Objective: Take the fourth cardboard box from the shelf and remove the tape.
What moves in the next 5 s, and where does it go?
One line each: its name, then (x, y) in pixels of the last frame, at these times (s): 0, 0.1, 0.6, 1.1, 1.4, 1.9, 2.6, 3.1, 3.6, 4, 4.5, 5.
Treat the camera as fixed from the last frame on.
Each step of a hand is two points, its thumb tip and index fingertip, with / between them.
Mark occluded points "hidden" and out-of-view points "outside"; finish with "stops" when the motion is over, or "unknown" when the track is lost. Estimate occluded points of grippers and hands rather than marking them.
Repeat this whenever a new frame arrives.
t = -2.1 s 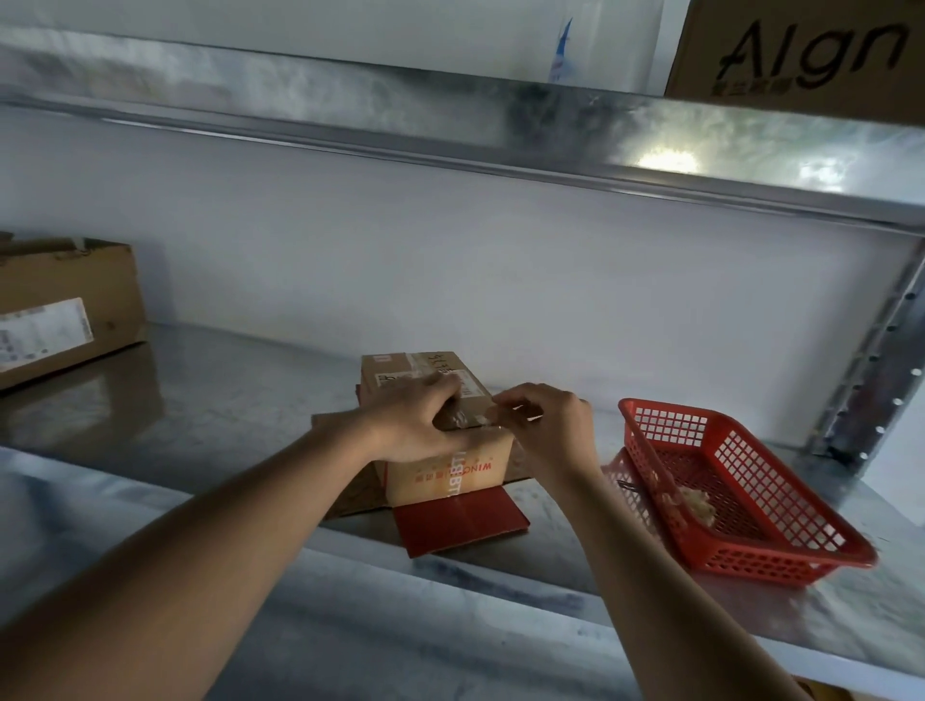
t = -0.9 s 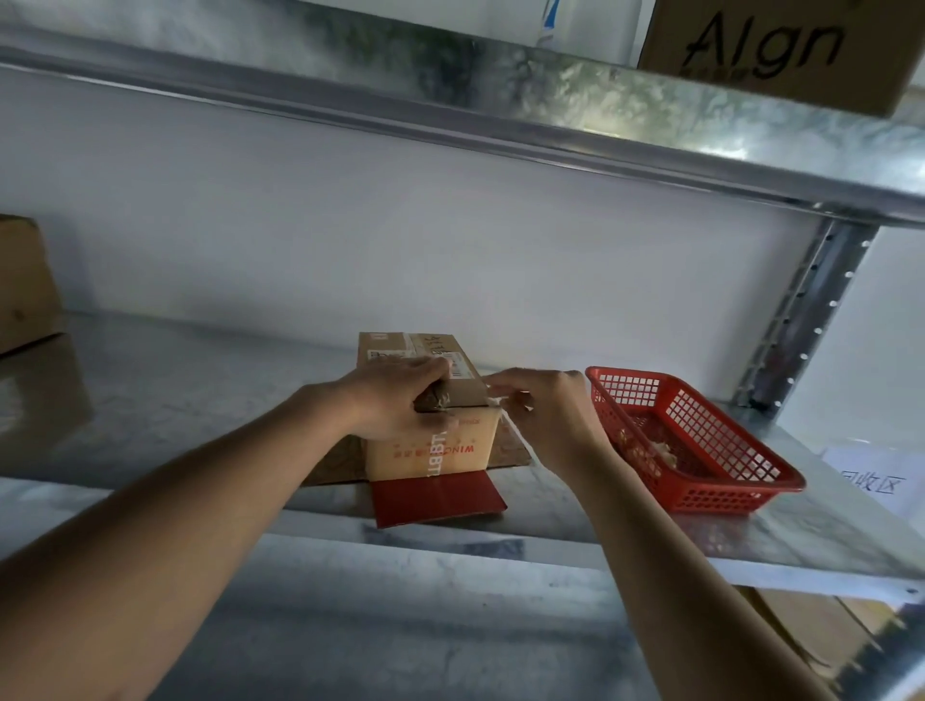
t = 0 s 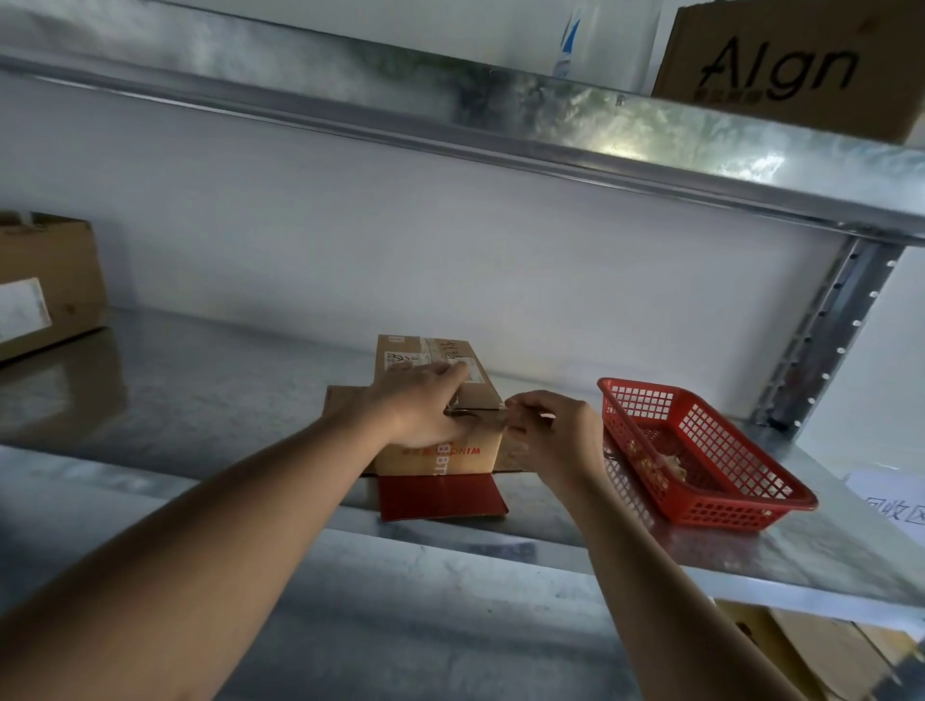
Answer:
small cardboard box with red flaps: (437, 418) (438, 417) (437, 418) (437, 421) (437, 421) (438, 421) (438, 422) (483, 431) (571, 447) (567, 449) (520, 451) (490, 452)
short clear tape strip: (504, 413) (509, 413) (514, 412) (515, 415) (512, 420) (509, 409) (511, 422) (549, 400) (660, 435) (660, 436) hidden hidden
long clear tape strip: (431, 351) (431, 351) (431, 351) (431, 351) (431, 351) (431, 351) (431, 351) (431, 351) (431, 351) (431, 351) (520, 421) (520, 424)
left hand: (485, 424)/(463, 388) (481, 423)/(463, 387) (482, 423)/(463, 386) (486, 425)/(461, 397) (487, 423)/(460, 393) (489, 425)/(459, 395) (489, 424)/(459, 393) (532, 433)/(507, 404) (601, 456)/(588, 430) (583, 471)/(579, 398) (570, 466)/(531, 413) (518, 405)/(511, 413)
right hand: (518, 412)/(506, 407) (517, 414)/(514, 404) (514, 408)/(515, 397) (494, 409)/(499, 399) (517, 407)/(517, 413) (515, 409)/(508, 392) (515, 423)/(520, 411) (552, 400)/(556, 392) (686, 435)/(674, 431) (673, 441)/(671, 439) (560, 446)/(563, 430) (542, 442)/(552, 464)

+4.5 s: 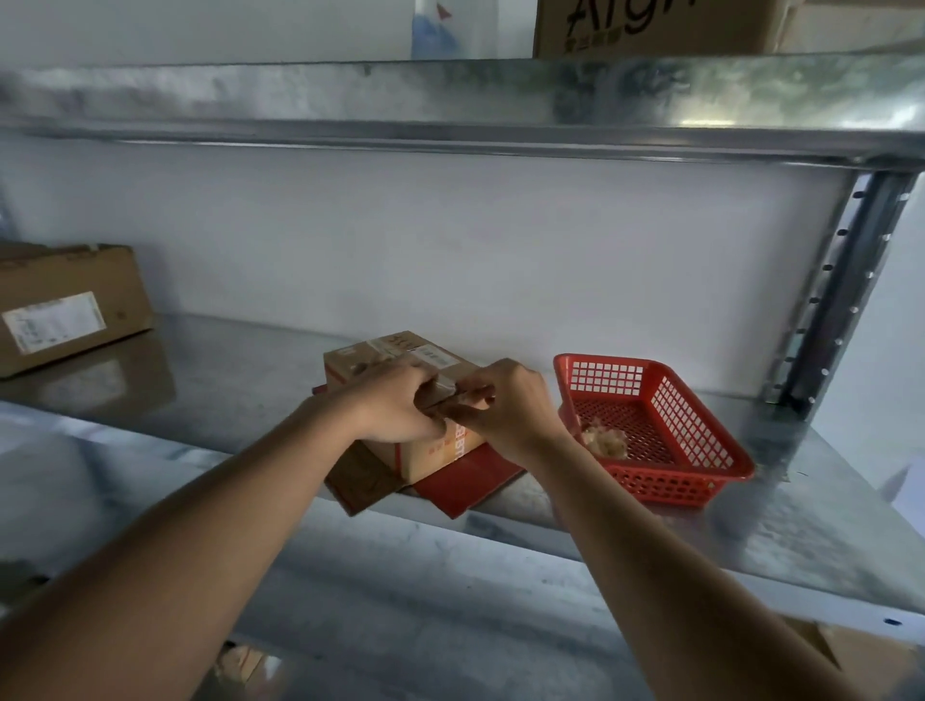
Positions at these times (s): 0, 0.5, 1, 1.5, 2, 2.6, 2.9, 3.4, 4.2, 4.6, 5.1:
small cardboard box with red flaps: (409, 415) (387, 416) (384, 415) (389, 417) (395, 413) (397, 405) (393, 398) (366, 393) (342, 399) (333, 401) (334, 410)
long clear tape strip: (442, 393) (446, 397) (447, 394) (445, 382) (434, 377) (441, 363) (428, 350) (396, 346) (378, 363) (368, 359) (376, 362)
left hand: (451, 429)/(441, 383) (422, 375)/(416, 382) (438, 382)/(442, 367) (441, 384)/(442, 371) (441, 385)/(446, 375) (418, 386)/(431, 357) (382, 372)/(389, 334) (371, 371)/(366, 345) (342, 365)/(365, 340) (339, 375)/(363, 343) (331, 378)/(361, 350)
right hand: (445, 410)/(454, 396) (438, 408)/(445, 428) (448, 412)/(458, 419) (461, 381)/(448, 373) (466, 373)/(436, 370) (447, 359)/(439, 352) (437, 348)/(434, 344) (394, 334)/(399, 330) (377, 355)/(369, 359) (345, 349)/(343, 340) (384, 344)/(373, 353)

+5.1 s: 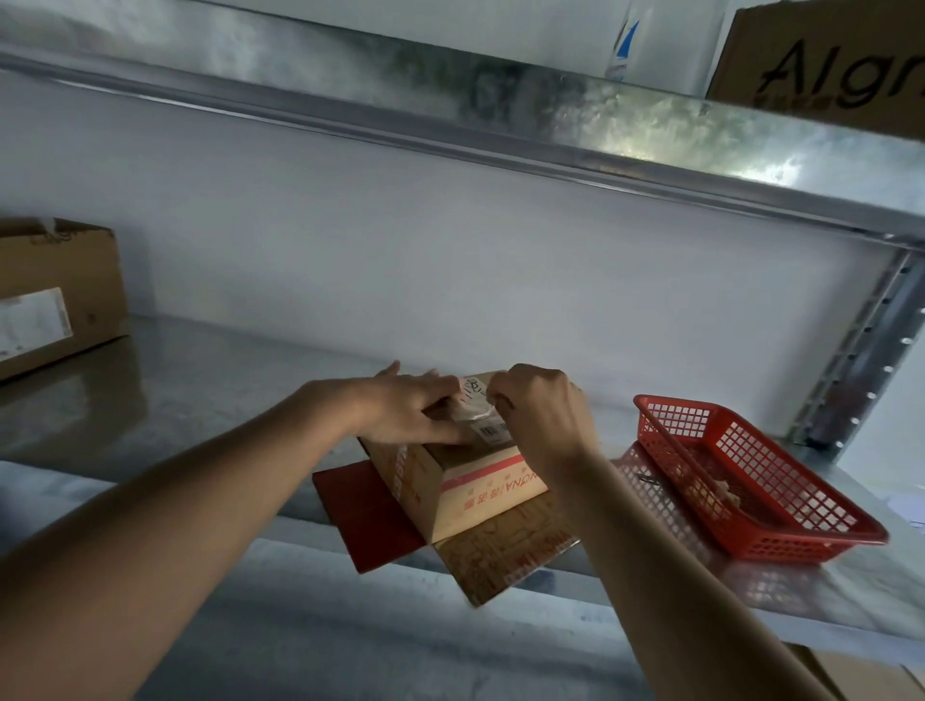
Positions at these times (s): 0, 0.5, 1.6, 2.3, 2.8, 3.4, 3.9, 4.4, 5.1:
small cardboard box with red flaps: (457, 467) (461, 465) (463, 467) (473, 462) (482, 464) (478, 464) (466, 457) (468, 451) (461, 453)
long clear tape strip: (478, 405) (466, 413) (461, 407) (498, 392) (474, 408) (474, 415) (539, 388) (511, 376) (467, 390)
left hand: (477, 435)/(471, 392) (460, 408)/(455, 422) (463, 413)/(461, 412) (474, 435)/(467, 387) (498, 452)/(482, 406) (498, 446)/(487, 410) (465, 441)/(455, 390) (500, 456)/(467, 406) (438, 391)/(434, 382)
right hand: (513, 391)/(500, 400) (488, 415)/(466, 415) (464, 410)/(450, 402) (518, 386)/(507, 373) (492, 403)/(466, 388) (466, 406)/(468, 407) (555, 380)/(556, 379) (506, 372)/(498, 361) (482, 388)/(466, 391)

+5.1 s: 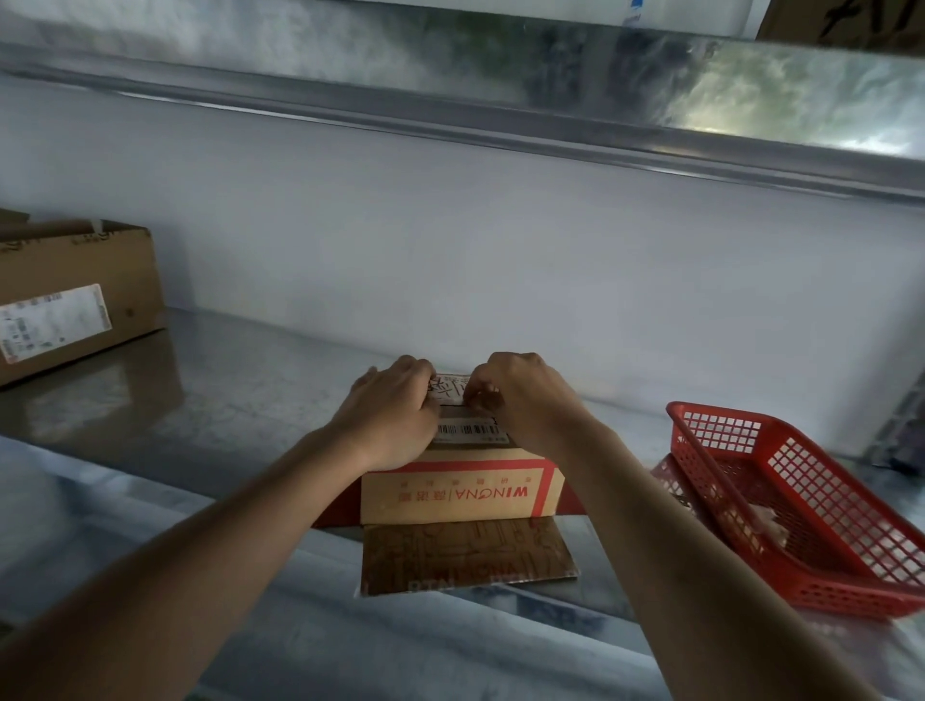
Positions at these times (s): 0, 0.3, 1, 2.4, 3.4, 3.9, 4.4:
long clear tape strip: (468, 392) (464, 392) (459, 394) (443, 388) (469, 392) (460, 395) (460, 391)
right hand: (483, 390)/(467, 393) (478, 399)/(471, 385) (474, 404)/(466, 393) (472, 408)/(463, 402) (481, 393)/(475, 391) (474, 394)/(460, 391) (482, 388)/(468, 390)

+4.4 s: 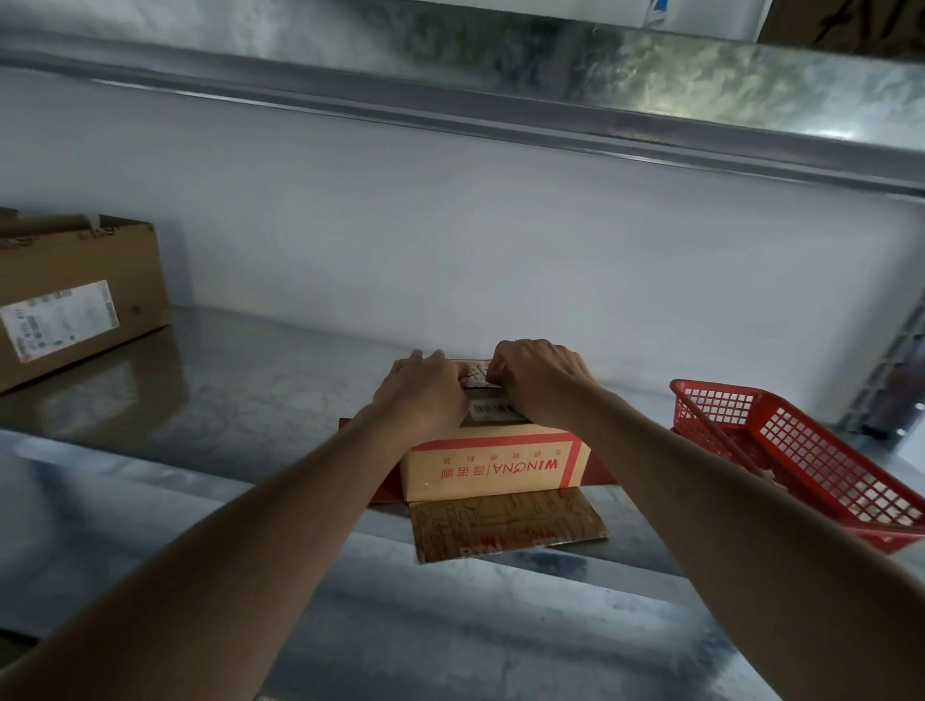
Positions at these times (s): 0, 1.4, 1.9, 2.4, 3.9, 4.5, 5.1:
long clear tape strip: (486, 374) (484, 375) (489, 373) (508, 371) (574, 369) (556, 376) (562, 379)
left hand: (466, 390)/(470, 370) (459, 379)/(469, 370) (458, 382)/(468, 369) (459, 383)/(467, 369) (522, 393)/(551, 375) (534, 388)/(547, 373) (533, 382)/(540, 374)
right hand: (507, 371)/(492, 373) (493, 373)/(487, 373) (496, 367)/(494, 373) (539, 363)/(521, 366) (597, 367)/(590, 336) (567, 378)/(560, 344) (569, 374)/(565, 384)

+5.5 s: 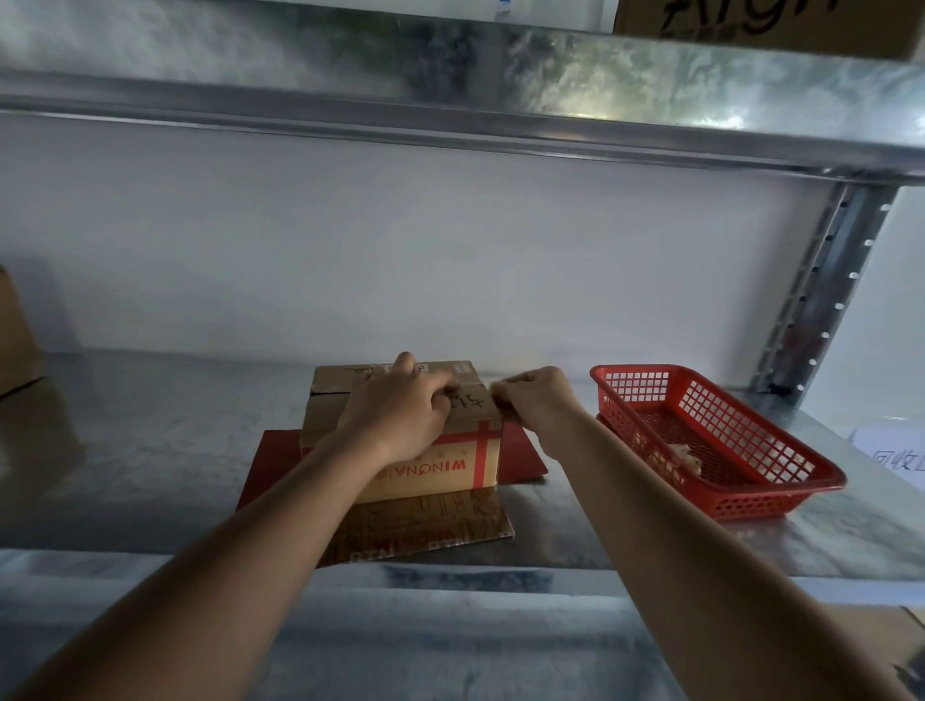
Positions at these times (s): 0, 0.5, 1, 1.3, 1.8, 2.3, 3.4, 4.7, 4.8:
small cardboard box with red flaps: (403, 439) (402, 439) (402, 439) (389, 433) (393, 436) (410, 434) (555, 465) (459, 506) (446, 506)
long clear tape strip: (493, 390) (488, 389) (490, 388) (489, 400) (487, 421) (518, 419) (668, 444) hidden hidden
left hand: (446, 389)/(457, 380) (444, 392)/(455, 385) (443, 387)/(457, 382) (471, 429)/(457, 382) (452, 449)/(453, 374) (490, 442)/(471, 372) (654, 472)/(593, 410) (544, 527)/(510, 416) (531, 536)/(498, 408)
right hand: (492, 388)/(495, 396) (515, 396)/(490, 392) (490, 391)/(483, 388) (489, 404)/(486, 401) (487, 426)/(486, 418) (523, 410)/(527, 398) (677, 458)/(669, 447) (527, 422)/(508, 408) (514, 432)/(495, 407)

